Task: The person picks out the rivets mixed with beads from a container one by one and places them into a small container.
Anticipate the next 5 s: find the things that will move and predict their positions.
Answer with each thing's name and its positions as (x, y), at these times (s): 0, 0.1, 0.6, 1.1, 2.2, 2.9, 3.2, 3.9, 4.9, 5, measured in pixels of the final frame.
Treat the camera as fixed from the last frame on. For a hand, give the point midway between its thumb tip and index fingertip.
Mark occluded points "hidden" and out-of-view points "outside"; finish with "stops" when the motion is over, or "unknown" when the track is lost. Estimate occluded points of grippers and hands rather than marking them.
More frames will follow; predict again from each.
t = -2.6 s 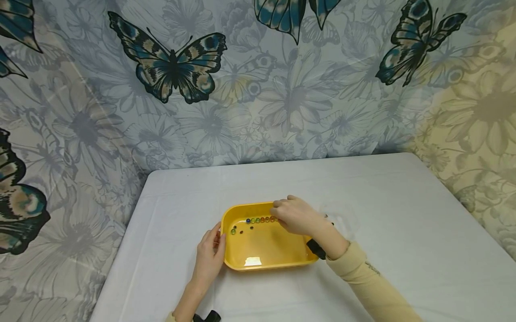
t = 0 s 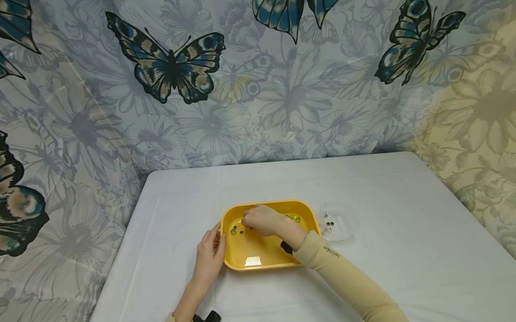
right hand: (256, 227) (256, 228) (255, 228) (257, 229) (258, 229) (259, 228) (258, 227) (257, 228) (266, 226) (267, 226)

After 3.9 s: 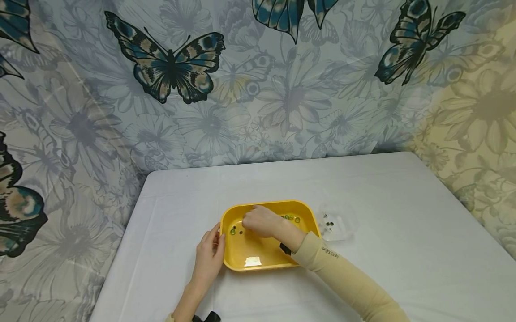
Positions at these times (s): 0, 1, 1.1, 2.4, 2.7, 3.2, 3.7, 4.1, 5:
right hand: (257, 228) (266, 226) (266, 226) (292, 217) (297, 216) (309, 213) (320, 212) (327, 213) (339, 218)

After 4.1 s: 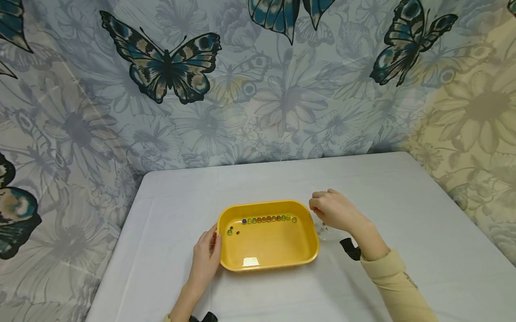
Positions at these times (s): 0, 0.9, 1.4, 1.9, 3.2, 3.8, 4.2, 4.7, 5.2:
right hand: (323, 212) (335, 217) (337, 218) (336, 216) (320, 212) (310, 212) (299, 216) (287, 218) (275, 221)

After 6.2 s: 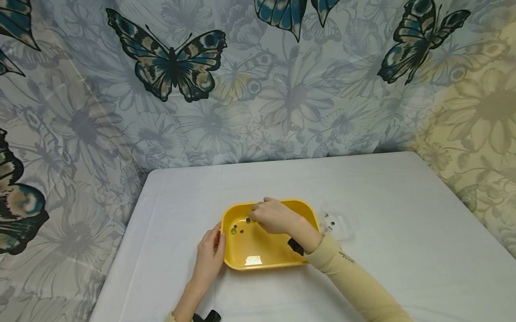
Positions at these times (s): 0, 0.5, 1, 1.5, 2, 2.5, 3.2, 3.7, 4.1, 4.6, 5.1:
right hand: (260, 223) (257, 224) (252, 226) (250, 227) (246, 230) (244, 231) (244, 233) (244, 233) (244, 232) stops

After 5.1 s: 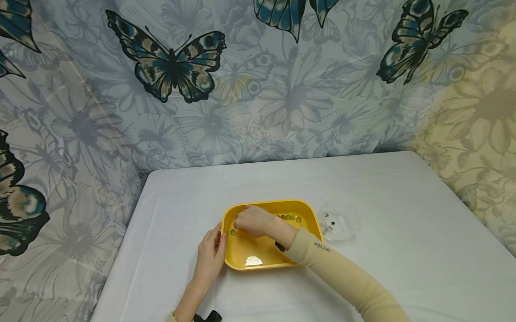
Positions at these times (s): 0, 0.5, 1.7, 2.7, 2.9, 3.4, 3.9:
right hand: (247, 230) (254, 226) (267, 222) (284, 219) (288, 218) (302, 218) (311, 219)

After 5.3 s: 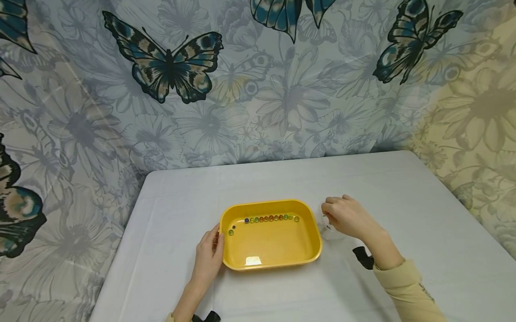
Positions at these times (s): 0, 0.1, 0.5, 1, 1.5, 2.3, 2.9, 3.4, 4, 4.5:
right hand: (335, 217) (336, 218) (340, 217) (341, 215) (335, 213) (319, 209) (309, 210) (298, 211) (284, 211) (271, 215)

